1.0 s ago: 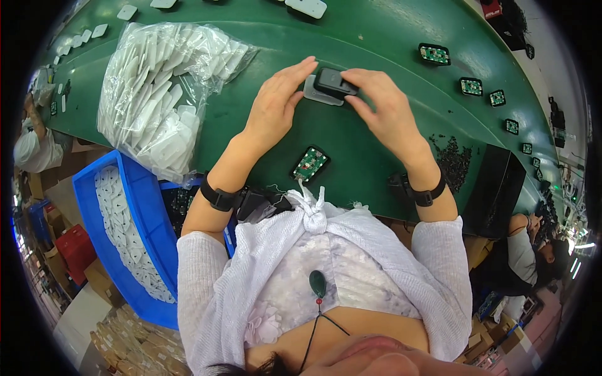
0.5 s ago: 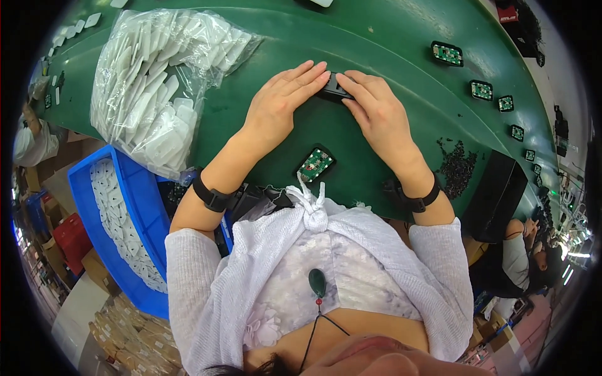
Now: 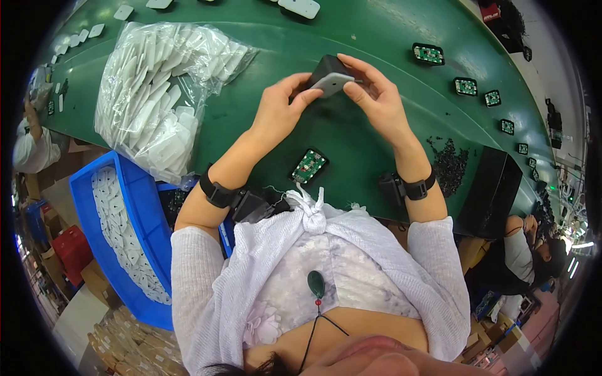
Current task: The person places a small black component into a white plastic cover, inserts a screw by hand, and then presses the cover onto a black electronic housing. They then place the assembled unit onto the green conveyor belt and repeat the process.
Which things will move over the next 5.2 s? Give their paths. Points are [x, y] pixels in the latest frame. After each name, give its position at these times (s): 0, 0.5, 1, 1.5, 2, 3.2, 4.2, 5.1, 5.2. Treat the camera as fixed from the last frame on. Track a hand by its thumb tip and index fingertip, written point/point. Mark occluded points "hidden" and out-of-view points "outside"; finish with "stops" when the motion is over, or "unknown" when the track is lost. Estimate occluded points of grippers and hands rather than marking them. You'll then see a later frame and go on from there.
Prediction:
black electronic housing: [329, 70] [322, 42] [323, 30] [325, 20] stops
white plastic cover: [332, 85] [315, 64] [358, 21] [330, 11] stops
white plastic cover: hidden hidden hidden hidden [193, 76] [341, 91] [335, 92] stops
small black component: hidden hidden hidden hidden hidden [344, 106] [328, 99] stops
left hand: [319, 96]/[313, 73] [306, 81]/[304, 71] [190, 79]/[188, 63] [182, 69]/[185, 55] [188, 73]/[189, 70] [332, 106]/[345, 95] [322, 104]/[326, 99] [324, 104]/[323, 101] [322, 104]/[320, 104]
right hand: [343, 83]/[342, 57] [327, 59]/[331, 32] [359, 14]/[356, 5] [387, 10]/[388, 4] [440, 140]/[443, 132] [351, 107]/[349, 90] [338, 103]/[343, 101] [331, 97]/[341, 101] [330, 102]/[345, 101]

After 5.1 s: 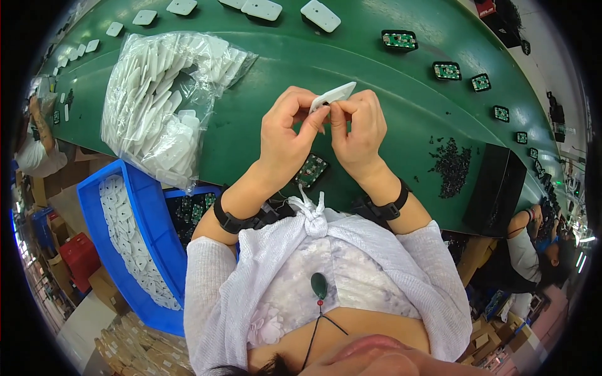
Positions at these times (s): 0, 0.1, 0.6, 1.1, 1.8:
white plastic cover: [333, 96] [330, 98] [334, 112] [307, 97] [321, 99]
small black component: [325, 104] [323, 106] [326, 114] [306, 92] [326, 99]
black electronic housing: [399, 40] [399, 40] [399, 40] [390, 35] [373, 88]
left hand: [322, 109]/[321, 106] [321, 110]/[318, 109] [323, 119]/[323, 115] [297, 76]/[297, 72] [304, 107]/[317, 83]
right hand: [329, 102]/[340, 106] [329, 107]/[344, 105] [331, 120]/[346, 114] [387, 43]/[391, 24] [378, 98]/[381, 78]

